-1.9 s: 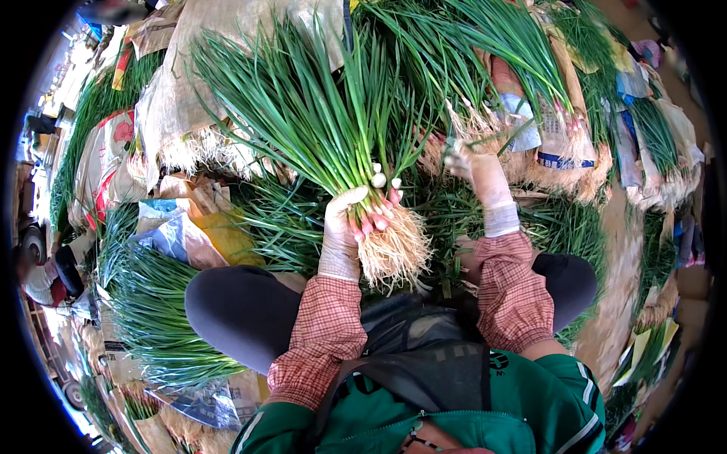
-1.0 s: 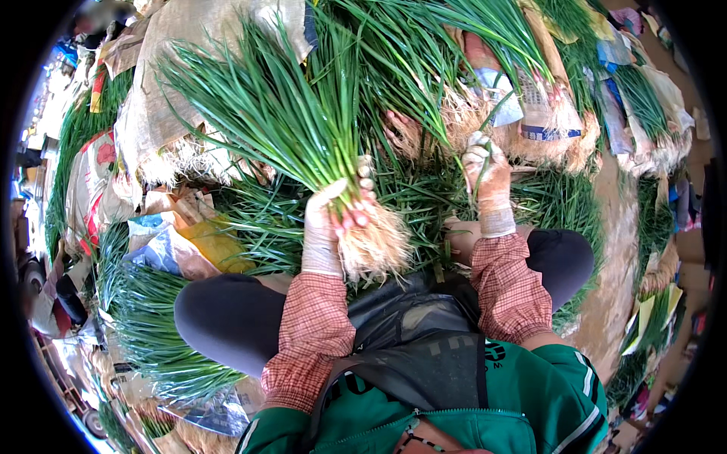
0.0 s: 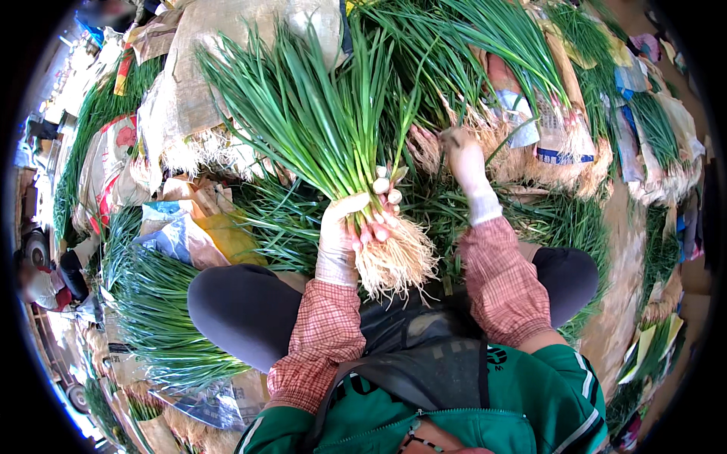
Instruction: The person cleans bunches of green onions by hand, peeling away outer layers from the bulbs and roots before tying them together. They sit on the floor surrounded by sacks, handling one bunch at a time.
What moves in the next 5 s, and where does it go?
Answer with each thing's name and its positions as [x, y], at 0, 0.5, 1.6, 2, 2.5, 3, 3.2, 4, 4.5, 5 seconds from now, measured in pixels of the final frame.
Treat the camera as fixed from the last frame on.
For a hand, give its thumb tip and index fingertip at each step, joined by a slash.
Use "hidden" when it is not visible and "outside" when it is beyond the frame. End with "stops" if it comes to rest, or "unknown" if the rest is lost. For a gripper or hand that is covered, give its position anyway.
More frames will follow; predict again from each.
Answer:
bunch of green onions: [332, 157] [334, 155] [327, 136] [329, 136] [334, 141] [330, 137] [329, 136] [333, 138] [340, 139] [337, 142]
left hand: [361, 197]/[381, 172] [365, 196]/[384, 171] [370, 169]/[386, 152] [372, 169]/[384, 152] [359, 177]/[380, 151] [354, 170]/[376, 147] [355, 177]/[384, 149] [378, 178]/[393, 160] [364, 174]/[386, 148] [376, 176]/[403, 158]
right hand: [439, 143]/[440, 140] [408, 139]/[402, 137] [605, 209]/[605, 200] [416, 150]/[420, 150] [416, 148]/[407, 139] [462, 125]/[460, 113] [466, 99]/[468, 100] [408, 161]/[402, 152] [440, 158]/[446, 155] [423, 189]/[418, 191]

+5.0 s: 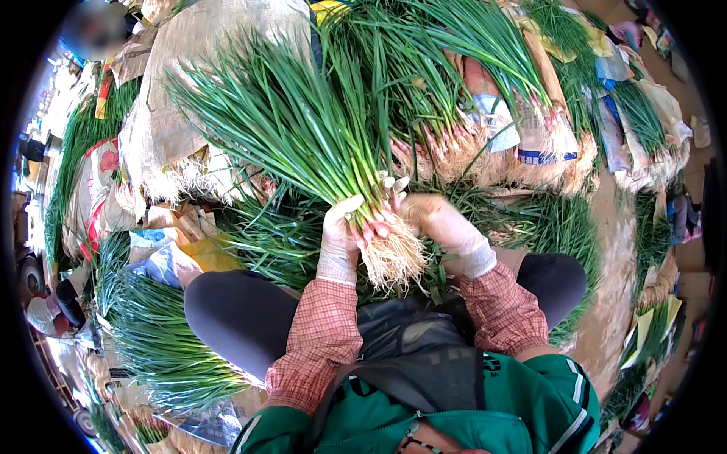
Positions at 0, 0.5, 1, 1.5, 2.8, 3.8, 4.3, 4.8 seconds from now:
left hand: [358, 195]/[386, 173] [370, 205]/[386, 180] [353, 200]/[383, 172] [348, 205]/[373, 174] [330, 200]/[356, 161] [339, 196]/[368, 166] [353, 200]/[380, 183] [358, 204]/[382, 182]
right hand: [408, 204]/[402, 205] [402, 170]/[390, 166] [464, 130]/[462, 128] [383, 173]/[373, 164] [486, 124]/[487, 120] [441, 148]/[438, 151] [409, 170]/[404, 185] [402, 177]/[397, 183]

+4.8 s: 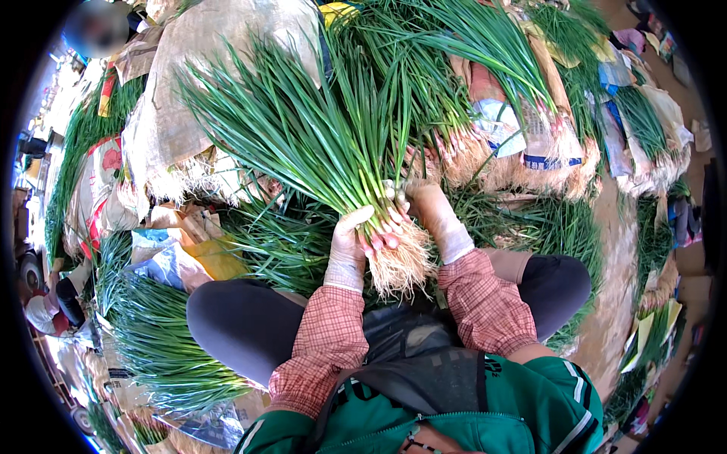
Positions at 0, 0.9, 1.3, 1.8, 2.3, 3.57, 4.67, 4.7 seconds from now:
bunch of green onions: [329, 168] [314, 167] [319, 168] [324, 172] [323, 170] stops
left hand: [368, 207]/[392, 186] [338, 202]/[368, 176] [336, 208]/[368, 177] [353, 206]/[380, 179] [350, 207]/[377, 184] [344, 203]/[371, 171] [353, 201]/[379, 175] [354, 202]/[380, 175]
right hand: [409, 181]/[404, 187] [599, 225]/[600, 215] [463, 137]/[461, 137] [428, 182]/[433, 170] [395, 168]/[396, 165] [425, 217]/[419, 218] [430, 156]/[432, 155] [437, 144]/[442, 144]

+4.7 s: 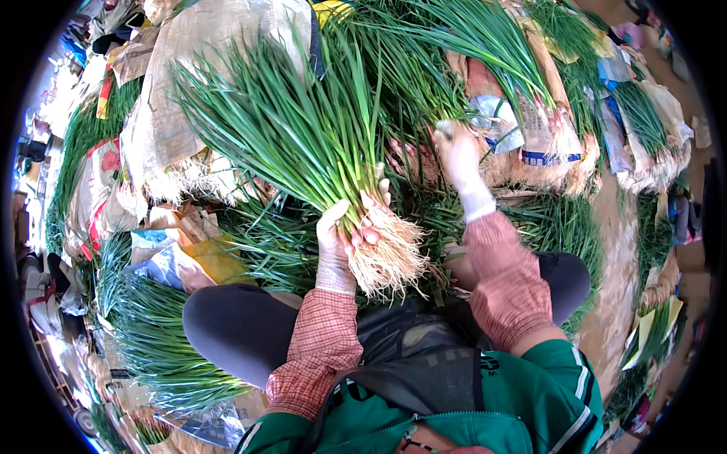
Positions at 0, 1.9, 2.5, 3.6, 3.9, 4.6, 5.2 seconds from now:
bunch of green onions: [318, 165] [298, 168] [285, 182] [307, 171] [288, 171] [312, 163] [310, 165]
left hand: [347, 201]/[374, 173] [308, 216]/[340, 165] [292, 225]/[324, 188] [321, 212]/[350, 177] [298, 217]/[324, 170] [335, 199]/[355, 185] [333, 201]/[358, 172]
right hand: [433, 141]/[438, 140] [429, 150]/[423, 142] [382, 144]/[385, 155] [428, 176]/[417, 168] [438, 121]/[435, 122] [386, 185]/[387, 187] [397, 196]/[395, 193]

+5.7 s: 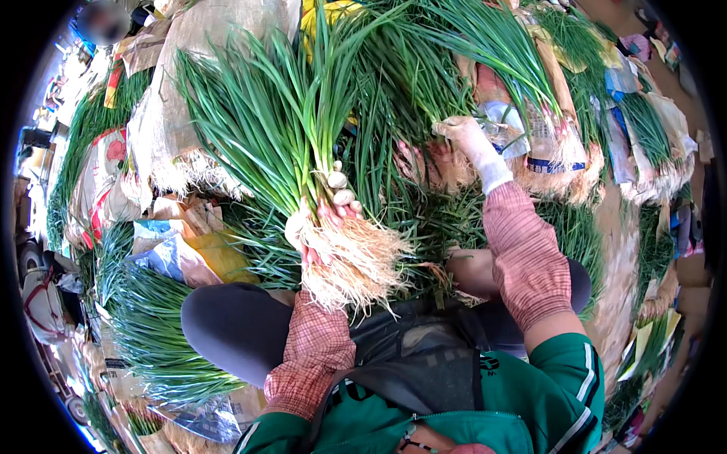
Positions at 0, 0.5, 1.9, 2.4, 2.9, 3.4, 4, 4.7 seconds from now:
bunch of green onions: [293, 168] [327, 171] [322, 170] [323, 171] [319, 172] [282, 179] [277, 180] [312, 179]
left hand: [298, 208]/[336, 164] [354, 208]/[377, 212] [326, 215]/[355, 189] [333, 210]/[363, 190] [329, 212]/[353, 207] [289, 233]/[321, 197] [281, 212]/[320, 183] [323, 219]/[351, 206]
right hand: [442, 115]/[439, 119] [396, 183]/[393, 184] [394, 175]/[386, 170] [389, 175]/[385, 185] [412, 174]/[423, 159] [403, 195]/[396, 186] [421, 169]/[420, 165] [391, 219]/[394, 219]

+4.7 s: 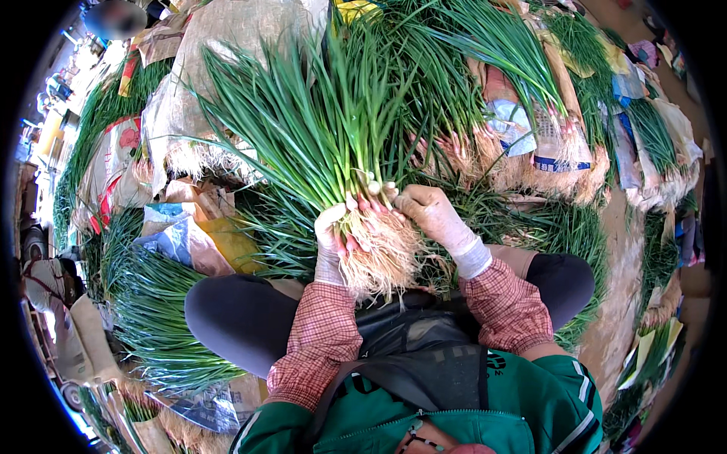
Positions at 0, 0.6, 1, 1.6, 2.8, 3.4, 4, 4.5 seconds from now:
bunch of green onions: [332, 161] [330, 164] [326, 163] [315, 153] [340, 153] [337, 154] [331, 152] [338, 161]
left hand: [340, 200]/[367, 189] [334, 198]/[365, 180] [335, 204]/[367, 191] [311, 188]/[351, 163] [350, 198]/[376, 176] [346, 194]/[369, 163] [344, 199]/[372, 163] [338, 208]/[366, 192]
right hand: [405, 204]/[408, 206] [396, 201]/[389, 192] [386, 172]/[388, 163] [619, 265]/[617, 259] [402, 158]/[392, 160] [414, 152]/[415, 150] [428, 170]/[421, 175] [382, 179]/[373, 179]

